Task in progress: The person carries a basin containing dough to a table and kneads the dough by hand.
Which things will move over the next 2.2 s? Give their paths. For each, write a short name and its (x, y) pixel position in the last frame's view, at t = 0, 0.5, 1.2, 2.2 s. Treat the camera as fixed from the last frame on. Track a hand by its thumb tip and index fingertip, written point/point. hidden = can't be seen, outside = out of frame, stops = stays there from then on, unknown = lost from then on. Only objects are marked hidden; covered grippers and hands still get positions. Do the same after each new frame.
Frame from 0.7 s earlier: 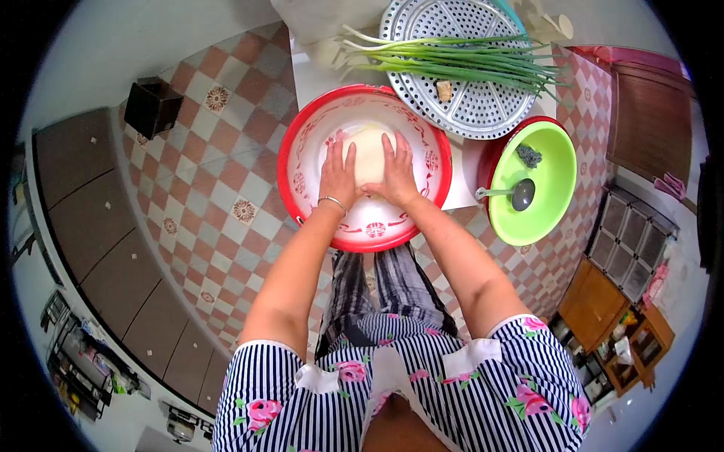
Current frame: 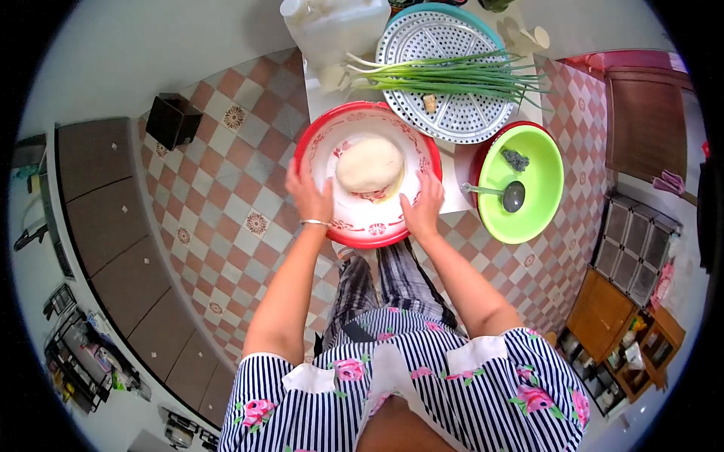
red-rimmed enamel basin: (368, 175) (368, 178) (356, 242) (408, 291)
ball of dough: (369, 165) (370, 168) (359, 231) (412, 290)
left hand: (329, 180)/(304, 157) (301, 190)/(289, 179) (294, 266)/(285, 264) (386, 265)/(375, 256)
right hand: (399, 198)/(421, 171) (432, 168)/(431, 165) (426, 215)/(417, 214) (426, 321)/(425, 318)

